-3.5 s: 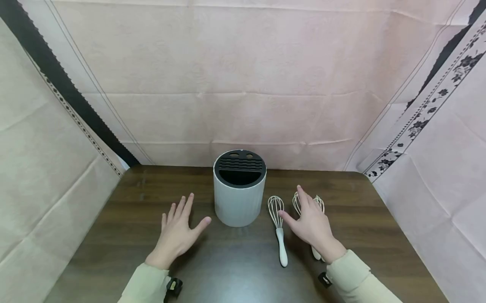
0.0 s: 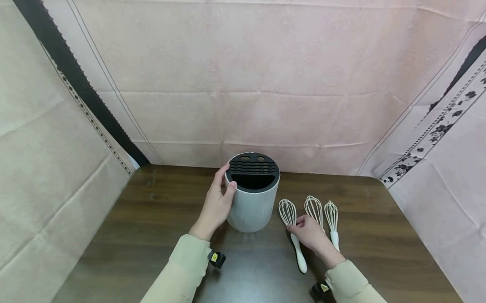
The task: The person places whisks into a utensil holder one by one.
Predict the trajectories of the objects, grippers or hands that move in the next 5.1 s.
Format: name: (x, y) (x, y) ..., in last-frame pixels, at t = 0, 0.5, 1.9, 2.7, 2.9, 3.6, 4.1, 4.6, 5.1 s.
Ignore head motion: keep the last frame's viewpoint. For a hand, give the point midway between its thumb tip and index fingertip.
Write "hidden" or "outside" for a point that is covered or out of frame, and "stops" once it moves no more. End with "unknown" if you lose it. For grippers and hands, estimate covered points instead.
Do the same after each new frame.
white wire whisk: (292, 234) (293, 234) (302, 214) (312, 188) (313, 185) (318, 172) (308, 167) (282, 170) (273, 172)
right hand: (290, 226) (290, 226) (300, 206) (316, 180) (318, 177) (325, 166) (318, 162) (291, 165) (282, 167)

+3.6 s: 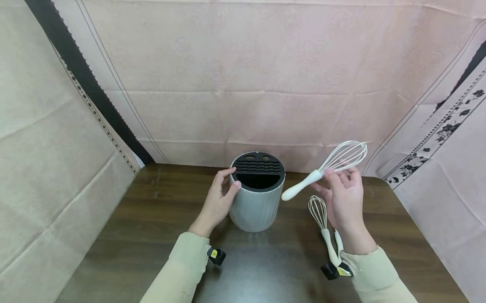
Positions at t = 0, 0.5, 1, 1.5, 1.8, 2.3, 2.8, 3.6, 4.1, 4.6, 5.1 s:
white wire whisk: (323, 171) (313, 166) (287, 168) (278, 170) (273, 171) (268, 174) (262, 177) stops
right hand: (330, 165) (323, 160) (296, 163) (287, 165) (285, 163) (279, 166) (266, 173) (294, 189) (314, 204) (320, 210) (319, 214)

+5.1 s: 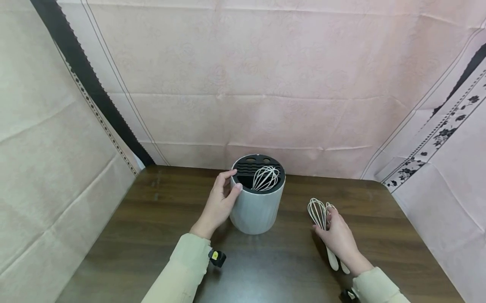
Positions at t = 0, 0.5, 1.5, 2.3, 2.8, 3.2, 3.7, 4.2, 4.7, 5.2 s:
white wire whisk: (324, 233) (325, 233) (328, 224) (330, 190) (330, 155) (295, 146) (271, 154) (263, 160) (255, 166) (252, 169)
right hand: (319, 216) (319, 218) (326, 208) (333, 179) (338, 149) (304, 139) (278, 144) (268, 147) (257, 152) (255, 154)

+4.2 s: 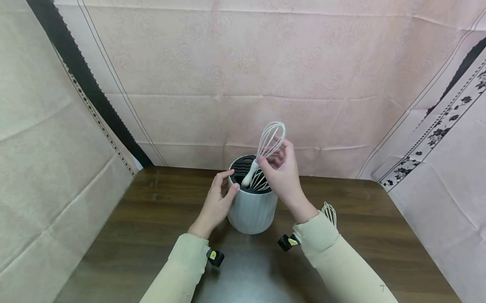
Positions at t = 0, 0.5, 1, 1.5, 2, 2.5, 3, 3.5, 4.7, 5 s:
white wire whisk: (260, 160) (252, 165) (249, 169) (247, 169) (247, 172) stops
white wire whisk: (332, 221) (332, 221) (332, 221) (332, 221) (332, 221) (332, 221) (332, 221) (332, 221) (330, 234) (330, 234)
right hand: (265, 147) (254, 152) (252, 154) (249, 154) (246, 163) (245, 167) (266, 169) (297, 182) (328, 220) (329, 224)

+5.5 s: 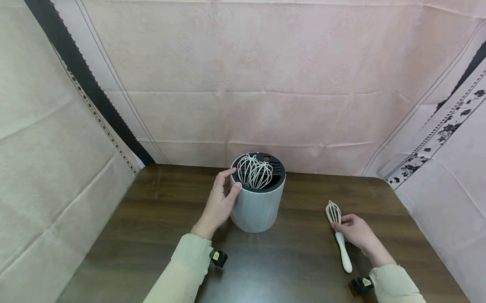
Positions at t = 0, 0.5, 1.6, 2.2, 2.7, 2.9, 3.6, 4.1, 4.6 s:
white wire whisk: (339, 235) (338, 236) (331, 199) (334, 181) (334, 171) (326, 170) (294, 174) (282, 173) (278, 175)
right hand: (334, 224) (330, 222) (335, 190) (339, 174) (336, 163) (329, 163) (298, 168) (283, 170) (274, 176)

